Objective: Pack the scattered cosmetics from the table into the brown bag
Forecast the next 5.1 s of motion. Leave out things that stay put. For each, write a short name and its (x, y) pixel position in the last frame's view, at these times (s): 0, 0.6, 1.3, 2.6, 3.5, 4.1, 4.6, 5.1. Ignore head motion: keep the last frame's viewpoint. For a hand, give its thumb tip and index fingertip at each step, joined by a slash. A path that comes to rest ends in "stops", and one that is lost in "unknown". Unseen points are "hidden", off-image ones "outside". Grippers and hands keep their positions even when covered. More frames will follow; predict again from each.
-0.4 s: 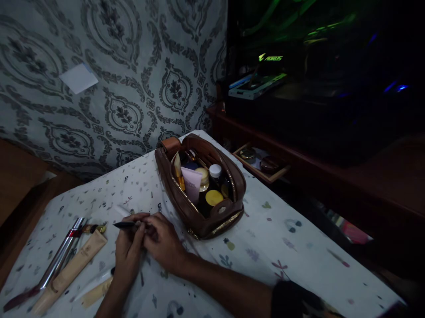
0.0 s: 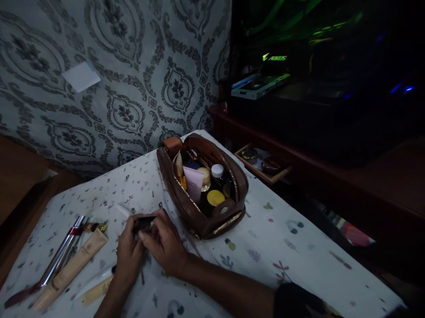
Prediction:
black cosmetic tube: (144, 224) (149, 222) (150, 222) (258, 157) (215, 176) (206, 181) stops
left hand: (146, 227)/(146, 219) (147, 227)/(147, 222) (145, 228)/(146, 224) (173, 213)/(189, 199) (168, 217)/(183, 203) (170, 218)/(185, 203) (170, 219)/(185, 201) (168, 222)/(184, 201)
right hand: (141, 236)/(142, 228) (143, 231)/(141, 224) (142, 230)/(141, 230) (294, 137)/(269, 129) (217, 168)/(209, 168) (207, 170)/(200, 168) (205, 167)/(195, 162) (212, 165)/(204, 163)

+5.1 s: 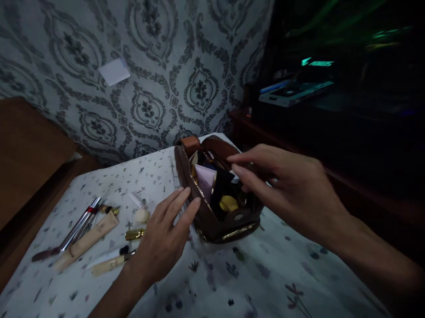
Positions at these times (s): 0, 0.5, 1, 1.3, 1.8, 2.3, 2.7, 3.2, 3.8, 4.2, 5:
pink lip gloss: (46, 254) (46, 254) (46, 254) (46, 254) (46, 254) (46, 254) (46, 254) (46, 254) (42, 260) (92, 254) (145, 246)
gold cosmetic bottle: (135, 234) (135, 234) (135, 234) (138, 233) (138, 229) (139, 235) (140, 234) (140, 235) (139, 234) (133, 230) (135, 220)
left hand: (180, 216)/(199, 199) (152, 239)/(150, 217) (119, 266)/(115, 241) (112, 269)/(116, 251) (115, 243)/(119, 227) (97, 239)/(101, 227) (87, 221)/(96, 209) (107, 209)/(111, 206) (42, 263)/(49, 255) (82, 270)/(92, 260) (147, 257)/(148, 239)
right hand: (236, 167)/(227, 165) (181, 260)/(173, 271) (152, 246)/(150, 251) (150, 237)/(146, 227) (144, 232)/(147, 233) (145, 239)/(144, 237) (144, 239)/(143, 236) (141, 242)/(143, 237) (142, 242)/(140, 238) (142, 244)/(137, 243) (145, 251)/(143, 245)

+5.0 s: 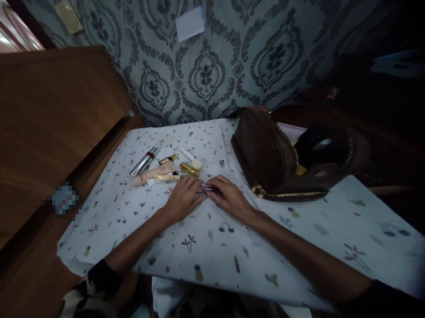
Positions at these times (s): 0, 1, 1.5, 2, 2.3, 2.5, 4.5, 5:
pink lip gloss: (205, 188) (207, 196) (213, 190) (276, 181) (295, 180) (285, 181) (283, 107) hidden
left hand: (206, 196)/(206, 184) (203, 198)/(203, 196) (213, 174)/(209, 186) (273, 156)/(271, 164) (289, 156)/(289, 164) (274, 160)/(268, 165) (258, 165)/(257, 171) (259, 166)/(257, 173)
right hand: (207, 191)/(204, 187) (206, 197)/(206, 199) (221, 191)/(212, 200) (277, 191)/(292, 198) (303, 192)/(309, 199) (303, 193)/(306, 200) (288, 105)/(283, 108) (300, 110)/(297, 112)

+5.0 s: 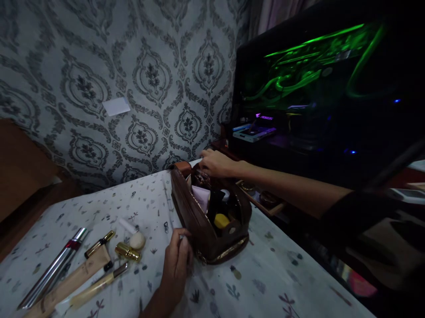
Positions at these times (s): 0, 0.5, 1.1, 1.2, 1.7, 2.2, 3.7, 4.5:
small round cream jar: (137, 240) (137, 240) (137, 240) (137, 240) (136, 239) (123, 297) (139, 302) (148, 287)
left hand: (185, 236)/(190, 238) (185, 244)/(189, 243) (131, 262)/(125, 241) (127, 263)/(124, 247) (115, 266)/(120, 255) (135, 290)/(139, 267) (146, 294)/(149, 276) (159, 293)/(146, 260)

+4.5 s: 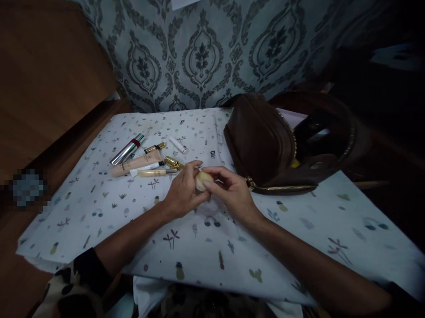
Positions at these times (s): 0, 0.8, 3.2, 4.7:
left hand: (209, 189)/(202, 164) (212, 186)/(204, 171) (284, 177)/(285, 184) (293, 166)/(306, 171)
right hand: (202, 181)/(202, 171) (209, 173)/(204, 177) (295, 151)/(318, 153) (305, 160)/(298, 168)

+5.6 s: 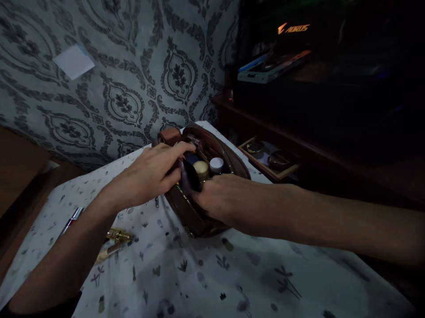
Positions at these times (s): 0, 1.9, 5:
left hand: (182, 166)/(196, 155) (167, 175)/(173, 181) (106, 243)/(103, 224)
right hand: (214, 207)/(203, 213) (208, 205)/(201, 202) (180, 275)/(170, 265)

